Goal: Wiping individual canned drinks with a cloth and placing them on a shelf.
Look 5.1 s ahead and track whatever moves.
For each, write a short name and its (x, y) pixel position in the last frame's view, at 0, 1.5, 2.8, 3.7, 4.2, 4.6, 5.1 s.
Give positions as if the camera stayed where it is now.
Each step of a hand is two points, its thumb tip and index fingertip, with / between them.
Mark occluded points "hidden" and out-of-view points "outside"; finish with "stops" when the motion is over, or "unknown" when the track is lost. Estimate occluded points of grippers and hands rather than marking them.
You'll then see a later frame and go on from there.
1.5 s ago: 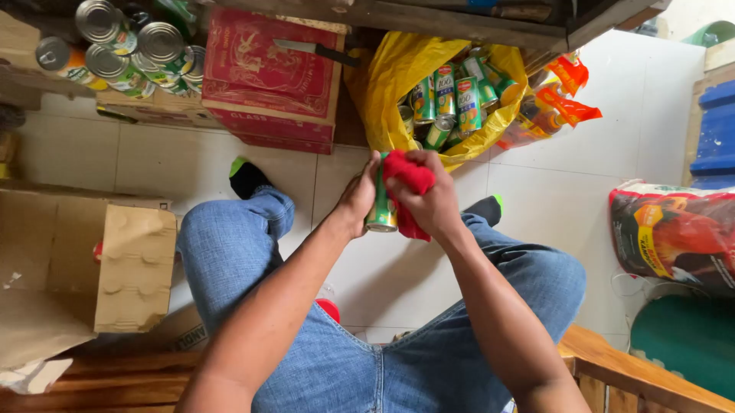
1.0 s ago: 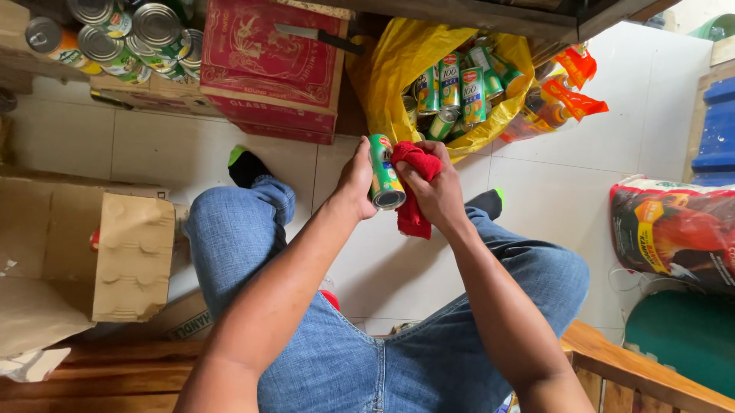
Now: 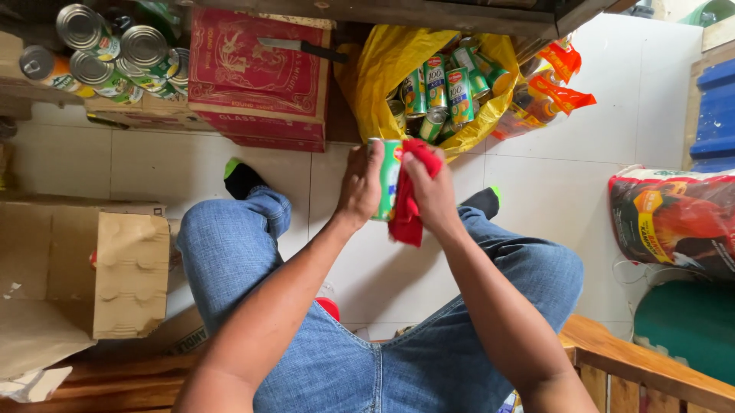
green Del Monte juice can: (385, 179) (348, 159) (378, 187) (377, 186) (368, 175) (360, 164) (372, 169)
red cloth: (413, 189) (368, 200) (410, 184) (409, 182) (399, 189) (390, 199) (399, 194)
left hand: (379, 140)/(387, 150) (337, 118)/(338, 134) (376, 141)/(378, 150) (389, 146)/(386, 157) (378, 133)/(377, 142) (366, 126)/(368, 139) (373, 130)/(368, 139)
right hand: (411, 151)/(416, 155) (354, 205)/(364, 175) (397, 160)/(412, 144) (396, 163)/(411, 144) (380, 173)/(398, 149) (371, 185)/(389, 162) (385, 172)/(398, 158)

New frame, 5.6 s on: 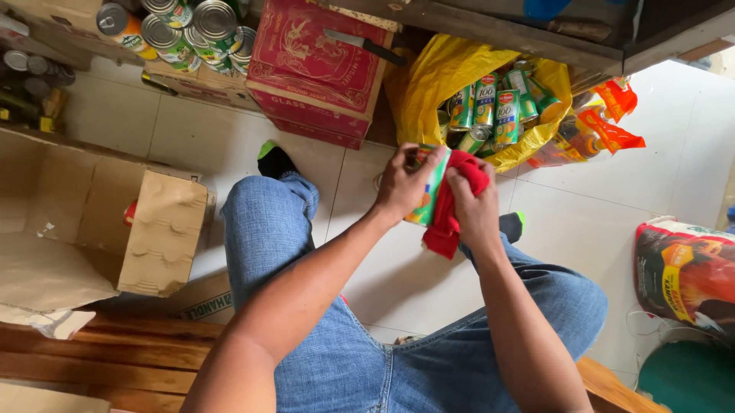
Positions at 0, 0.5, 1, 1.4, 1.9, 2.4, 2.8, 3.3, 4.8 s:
green Del Monte juice can: (427, 187) (437, 184) (430, 187) (420, 192) (416, 182) (411, 174) (412, 169) (415, 169) (427, 192)
red cloth: (456, 197) (461, 201) (458, 196) (452, 198) (443, 201) (440, 204) (439, 209) (440, 206) (462, 194)
left hand: (443, 149)/(427, 157) (446, 146)/(430, 146) (451, 159)/(435, 156) (440, 155)/(429, 161) (426, 141)/(427, 155) (415, 134)/(411, 149) (401, 126)/(409, 152) (407, 131)/(417, 146) (432, 154)/(436, 166)
right hand: (448, 170)/(459, 163) (458, 168)/(468, 165) (454, 168)/(467, 161) (443, 174)/(461, 161) (430, 177)/(451, 162) (425, 181)/(440, 167) (425, 187)/(441, 172) (425, 181)/(441, 172) (465, 156)/(474, 156)

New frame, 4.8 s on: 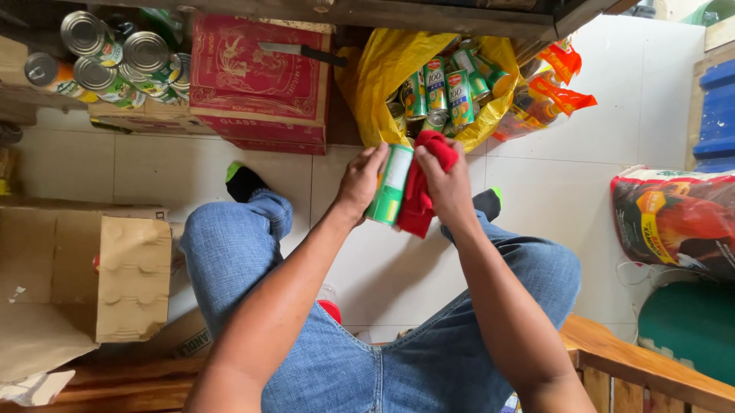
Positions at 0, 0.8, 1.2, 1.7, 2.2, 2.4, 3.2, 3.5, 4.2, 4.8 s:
green Del Monte juice can: (390, 185) (376, 168) (368, 164) (371, 168) (378, 170) (365, 161) (367, 164) (368, 164) (376, 169) (369, 165)
red cloth: (425, 181) (399, 192) (398, 195) (392, 192) (411, 180) (394, 196) (395, 213) (395, 214) (403, 202) (395, 200)
left hand: (388, 146)/(396, 157) (371, 127)/(388, 137) (347, 132)/(363, 151) (349, 132)/(366, 143) (360, 131)/(379, 146) (347, 124)/(371, 138) (347, 121)/(380, 143) (348, 121)/(381, 144) (363, 128)/(381, 138) (351, 127)/(373, 132)
right hand: (420, 143)/(430, 141) (382, 180)/(394, 149) (378, 189)/(388, 157) (371, 200)/(378, 166) (394, 167)/(407, 143) (375, 196)/(388, 168) (379, 217)/(387, 190) (378, 218)/(386, 191) (384, 200)/(396, 173) (376, 191)/(393, 170)

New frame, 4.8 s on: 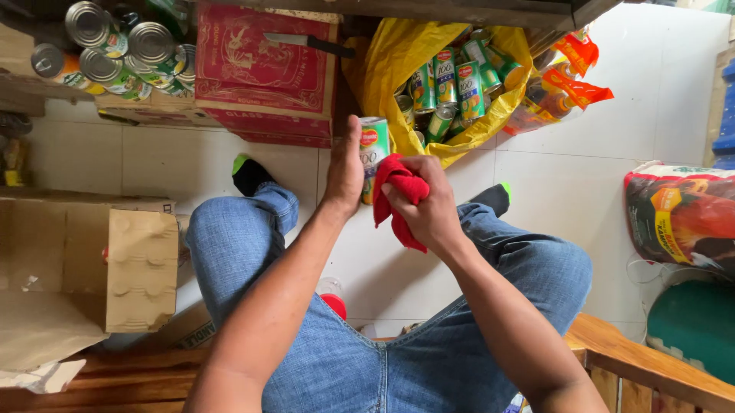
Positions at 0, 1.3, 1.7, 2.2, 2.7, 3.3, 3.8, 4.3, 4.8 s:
green Del Monte juice can: (373, 161) (395, 177) (373, 158) (389, 181) (364, 180) (358, 188) (386, 177) (419, 182) (464, 196)
red cloth: (400, 196) (424, 211) (452, 179) (434, 186) (418, 189) (416, 195) (435, 184) (451, 193) (489, 207)
left hand: (355, 122)/(378, 126) (383, 129)/(400, 123) (413, 161)/(386, 118) (402, 190)/(410, 163) (371, 182)/(381, 155) (373, 193)/(379, 163) (404, 194)/(412, 162) (413, 189)/(441, 166) (462, 219)/(481, 188)
right hand: (381, 187)/(398, 165) (403, 153)/(402, 165) (435, 161)/(443, 157) (422, 188)/(420, 159) (407, 174)/(402, 160) (396, 181)/(396, 170) (425, 183)/(422, 155) (440, 196)/(448, 159) (478, 211)/(493, 196)

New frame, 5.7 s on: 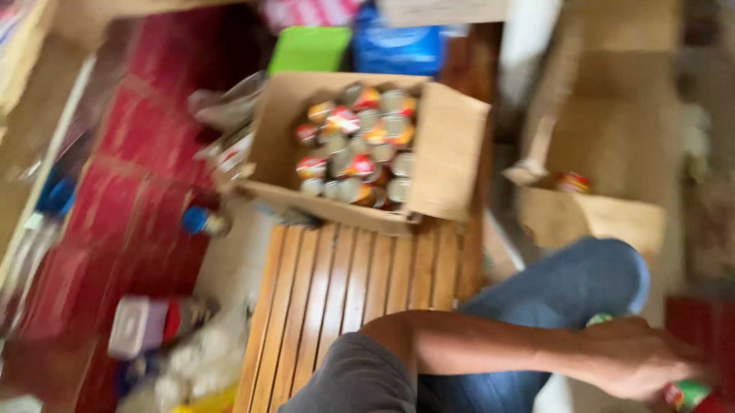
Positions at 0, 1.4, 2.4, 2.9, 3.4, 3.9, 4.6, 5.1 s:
green Del Monte juice can: (655, 367) hidden hidden hidden (521, 287) outside outside outside

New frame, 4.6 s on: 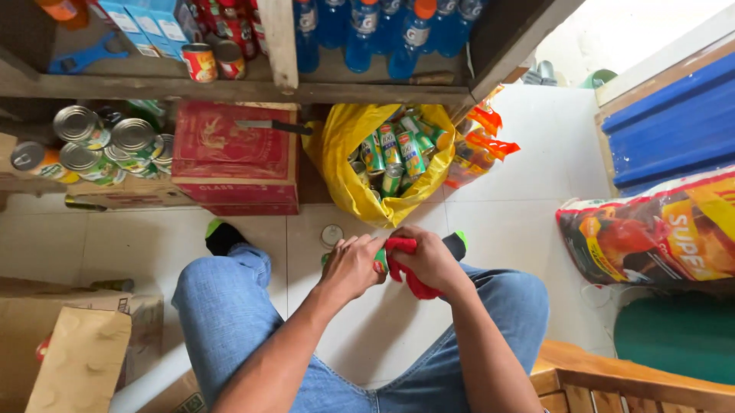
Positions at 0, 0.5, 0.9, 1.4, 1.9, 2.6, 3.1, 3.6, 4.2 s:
green Del Monte juice can: (361, 263) (361, 231) (376, 228) (378, 238) (372, 235) (374, 258) (370, 245) (363, 229) (363, 241)
red cloth: (408, 264) (425, 240) (416, 238) (408, 238) (403, 228) (414, 253) (399, 225) (412, 228) (396, 252)
left hand: (376, 266)/(388, 243) (377, 233)/(367, 206) (380, 245)/(388, 210) (388, 261)/(398, 224) (385, 254)/(389, 213) (381, 276)/(398, 239) (385, 257)/(392, 217) (377, 251)/(383, 208) (366, 256)/(378, 224)
right hand: (394, 259)/(389, 245) (416, 227)/(414, 211) (405, 224)/(405, 209) (402, 217)/(396, 190) (388, 211)/(407, 215) (394, 222)/(410, 211) (402, 216)/(396, 202) (408, 215)/(404, 211) (387, 251)/(382, 239)

